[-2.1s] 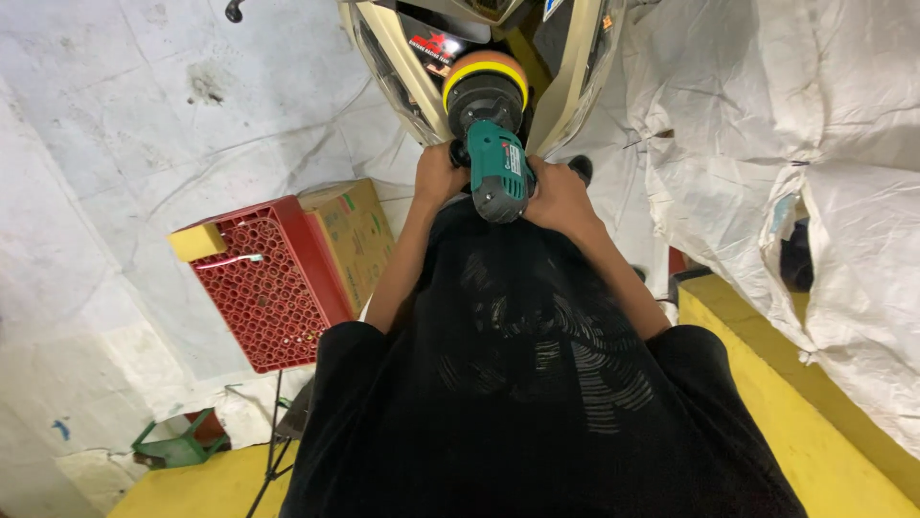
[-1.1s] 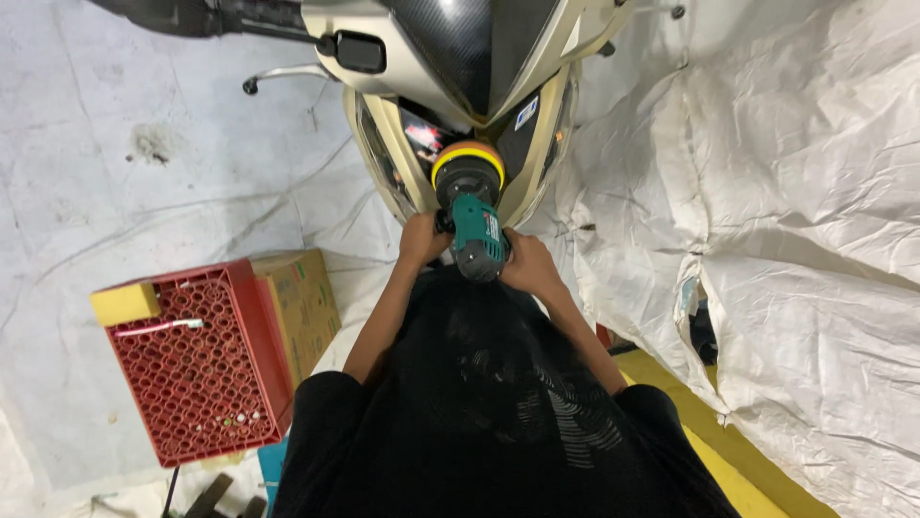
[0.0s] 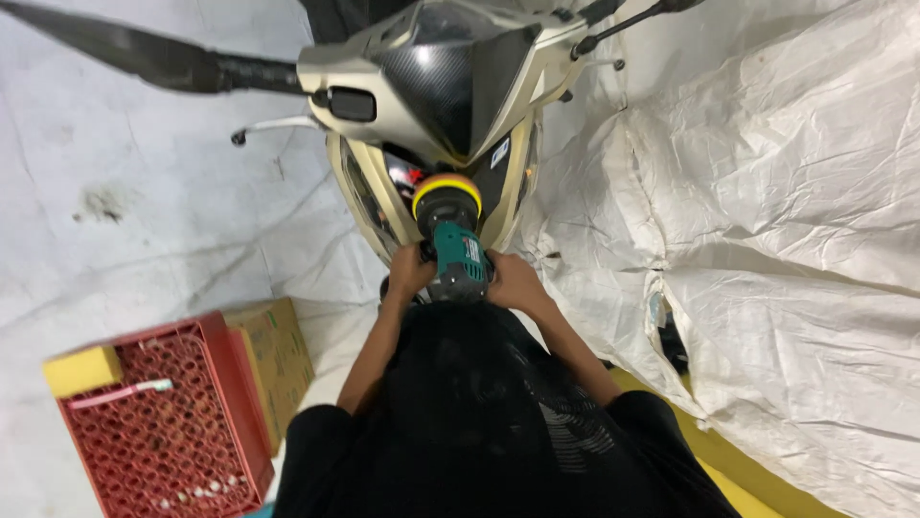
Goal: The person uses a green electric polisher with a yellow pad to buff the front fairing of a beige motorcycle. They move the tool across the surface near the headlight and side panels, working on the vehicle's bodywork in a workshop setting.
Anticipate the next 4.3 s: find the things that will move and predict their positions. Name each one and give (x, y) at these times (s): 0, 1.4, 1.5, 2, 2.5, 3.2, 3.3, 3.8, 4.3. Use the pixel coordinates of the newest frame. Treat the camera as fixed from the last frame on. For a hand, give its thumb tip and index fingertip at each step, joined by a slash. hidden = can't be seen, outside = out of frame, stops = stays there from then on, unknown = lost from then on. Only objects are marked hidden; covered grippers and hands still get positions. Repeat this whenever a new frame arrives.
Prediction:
green electric polisher with yellow pad: (453, 240) (444, 232) (442, 233) (444, 226) (434, 233) (427, 224) (427, 223) (424, 219) (421, 217)
left hand: (429, 260)/(418, 269) (424, 251)/(414, 263) (422, 252)/(412, 262) (431, 245)/(417, 260) (416, 248)/(401, 261) (414, 234)/(396, 252) (414, 235)/(397, 252) (414, 230)/(393, 249) (410, 229)/(389, 246)
right hand: (482, 281)/(491, 270) (471, 283)/(480, 265) (473, 273)/(479, 261) (486, 272)/(487, 249) (467, 277)/(476, 261) (461, 270)/(471, 259) (465, 271)/(471, 260) (465, 266)/(469, 254) (463, 262)/(465, 251)

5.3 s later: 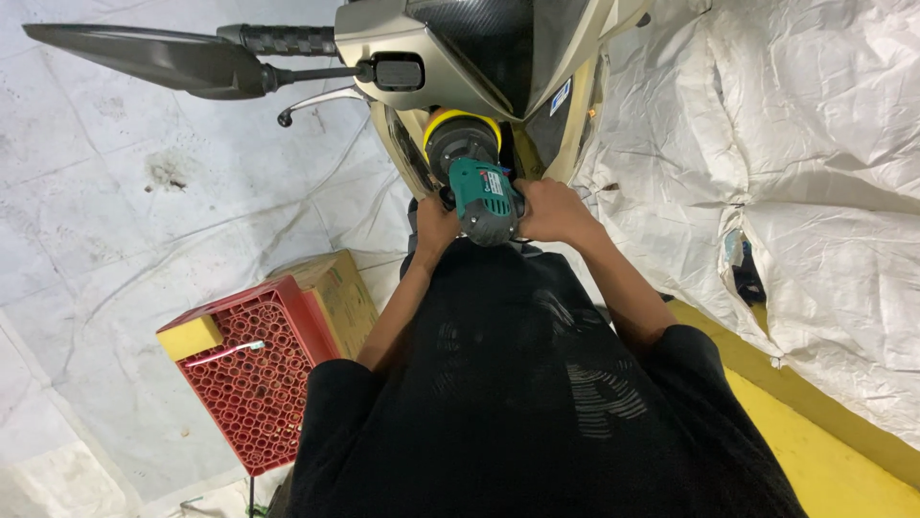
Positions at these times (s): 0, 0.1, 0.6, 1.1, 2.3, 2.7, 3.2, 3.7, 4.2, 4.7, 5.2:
green electric polisher with yellow pad: (473, 173) (473, 173) (467, 169) (468, 165) (464, 158) stops
right hand: (523, 222)/(524, 209) (522, 221)/(525, 208) (517, 221)/(520, 205) (520, 210)/(524, 203) (507, 207)/(520, 193) (500, 204)/(518, 190) stops

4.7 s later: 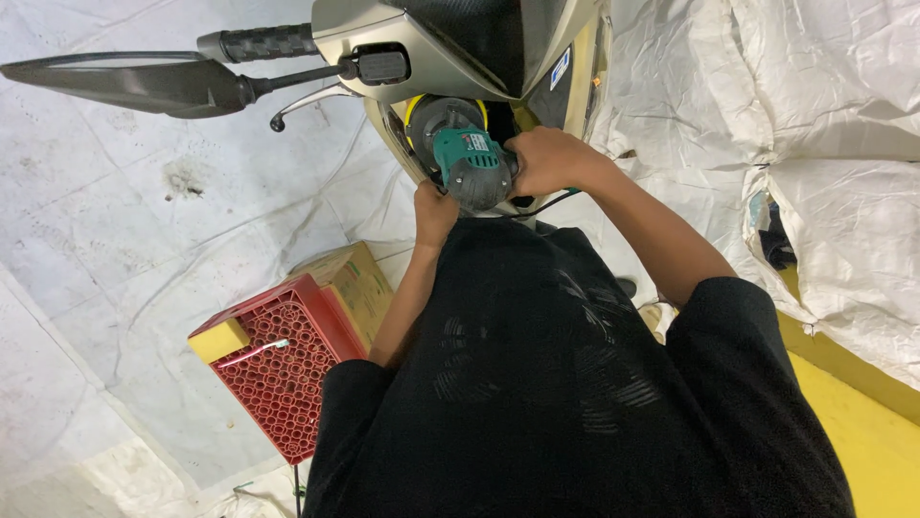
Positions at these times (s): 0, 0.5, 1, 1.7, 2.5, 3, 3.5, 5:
green electric polisher with yellow pad: (459, 147) (460, 146) (464, 147) (470, 155) (475, 154) (473, 152) (460, 159) (433, 159)
left hand: (454, 175)/(451, 198) (453, 177)/(451, 198) (454, 179)/(449, 199) (468, 186)/(456, 212) (465, 185)/(462, 210) (461, 187)/(452, 209) (444, 185)/(433, 207) (417, 193)/(401, 207)
right hand: (498, 191)/(518, 176) (500, 190)/(519, 174) (507, 189)/(527, 179) (517, 201)/(535, 182) (529, 192)/(542, 181) (534, 196)/(537, 183) (508, 204)/(520, 193) (485, 217)/(490, 196)

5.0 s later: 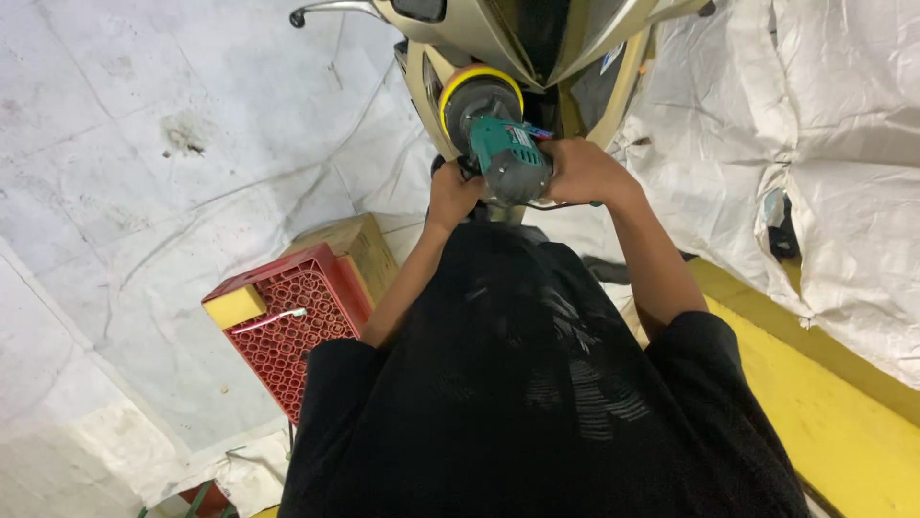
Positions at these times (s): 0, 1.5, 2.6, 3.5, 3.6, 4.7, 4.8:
green electric polisher with yellow pad: (496, 135) (514, 118) (519, 118) (522, 121) (524, 121) (556, 130) (560, 131)
left hand: (474, 169)/(461, 182) (497, 152)/(481, 171) (506, 153)/(486, 174) (506, 149)/(489, 169) (508, 150)/(490, 170) (541, 164)/(535, 181) (548, 165)/(541, 183)
right hand: (545, 198)/(547, 177) (567, 185)/(572, 172) (569, 177)/(584, 183) (559, 179)/(580, 185) (561, 185)/(579, 179) (606, 172)/(625, 181) (607, 174)/(631, 180)

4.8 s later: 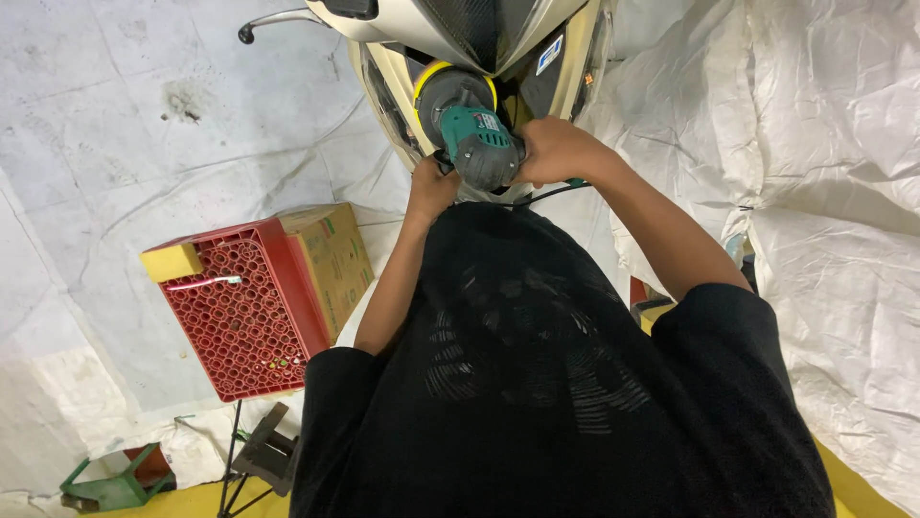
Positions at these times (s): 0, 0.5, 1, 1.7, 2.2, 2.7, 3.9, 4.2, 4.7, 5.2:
green electric polisher with yellow pad: (469, 125) (489, 134) (510, 138) (531, 130) (526, 129) (538, 123) (561, 84) (565, 79) (569, 69) (582, 66)
left hand: (462, 161)/(453, 178) (479, 170)/(475, 190) (506, 174)/(500, 193) (533, 170)/(525, 179) (524, 171)/(515, 171) (544, 170)/(533, 183) (583, 116)/(582, 127) (588, 111)/(592, 124) (594, 98)/(600, 117) (600, 100)/(606, 112)
right hand: (507, 175)/(533, 185) (526, 185)/(555, 182) (559, 189)/(575, 175) (591, 175)/(599, 158) (575, 182)/(582, 162) (603, 157)/(612, 143) (639, 94)/(650, 66) (651, 79)/(658, 58) (679, 40)/(640, 29) (681, 44)/(660, 32)

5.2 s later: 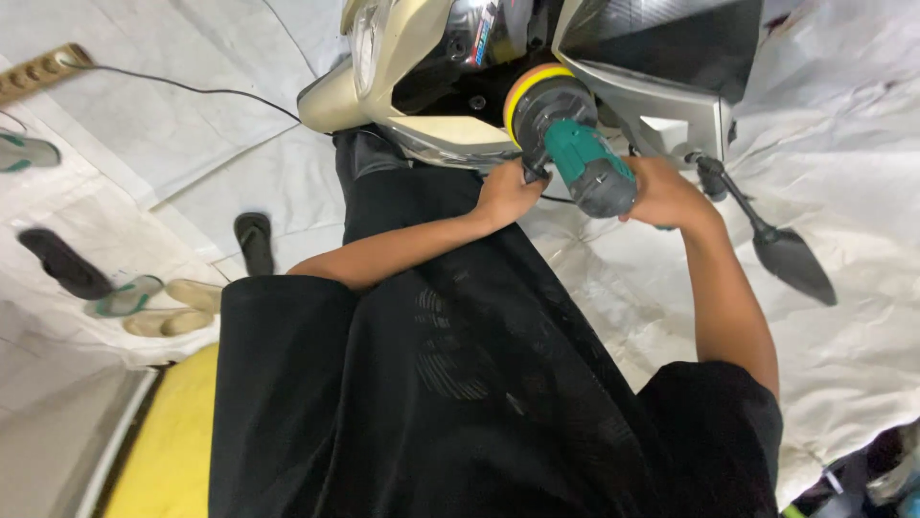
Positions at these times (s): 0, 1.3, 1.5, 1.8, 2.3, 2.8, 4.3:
green electric polisher with yellow pad: (571, 142) (595, 143) (597, 144) (595, 142) (592, 141) (589, 138) (549, 141)
left hand: (541, 173)/(529, 183) (569, 180)/(560, 183) (568, 179)/(558, 183) (567, 177)/(557, 185) (558, 172)/(551, 181) (553, 173)/(542, 181) (514, 169)/(499, 173)
right hand: (612, 218)/(614, 198) (618, 205)/(637, 212) (621, 206)/(636, 212) (620, 201)/(639, 213) (613, 202)/(630, 217) (614, 202)/(626, 210) (565, 230)/(572, 207)

